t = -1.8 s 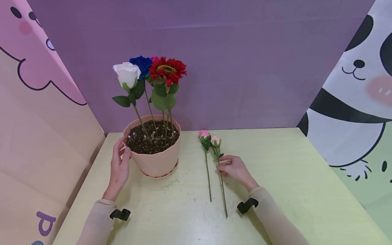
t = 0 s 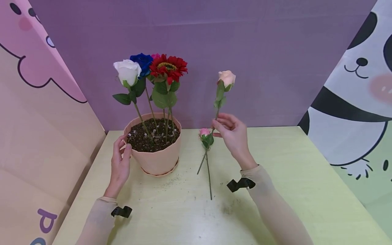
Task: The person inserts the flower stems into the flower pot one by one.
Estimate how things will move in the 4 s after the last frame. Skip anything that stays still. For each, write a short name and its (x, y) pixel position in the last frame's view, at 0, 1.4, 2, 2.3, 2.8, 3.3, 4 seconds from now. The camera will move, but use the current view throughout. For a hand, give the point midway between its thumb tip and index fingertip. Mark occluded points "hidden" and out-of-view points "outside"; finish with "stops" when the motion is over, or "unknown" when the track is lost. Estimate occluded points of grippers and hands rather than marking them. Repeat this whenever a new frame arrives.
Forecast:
peach rose with stem: (217, 115) (162, 95) (149, 99) (149, 96) (148, 100) (149, 102) hidden
right hand: (222, 119) (168, 106) (159, 113) (157, 113) (158, 122) (159, 125) unknown

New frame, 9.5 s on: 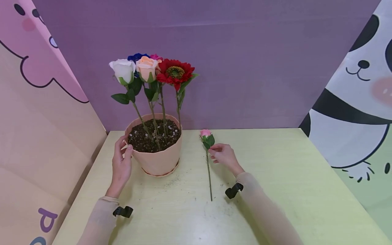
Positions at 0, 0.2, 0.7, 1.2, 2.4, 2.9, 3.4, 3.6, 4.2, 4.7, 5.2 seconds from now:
pink rose with stem: (208, 161) (208, 162) (207, 161) (208, 159) (215, 111) (212, 91) (199, 81) (189, 83) (167, 98) (164, 104) (170, 104)
right hand: (216, 149) (216, 153) (214, 154) (214, 153) (220, 113) (217, 98) (205, 96) (195, 98) (178, 111) (173, 119) (177, 117)

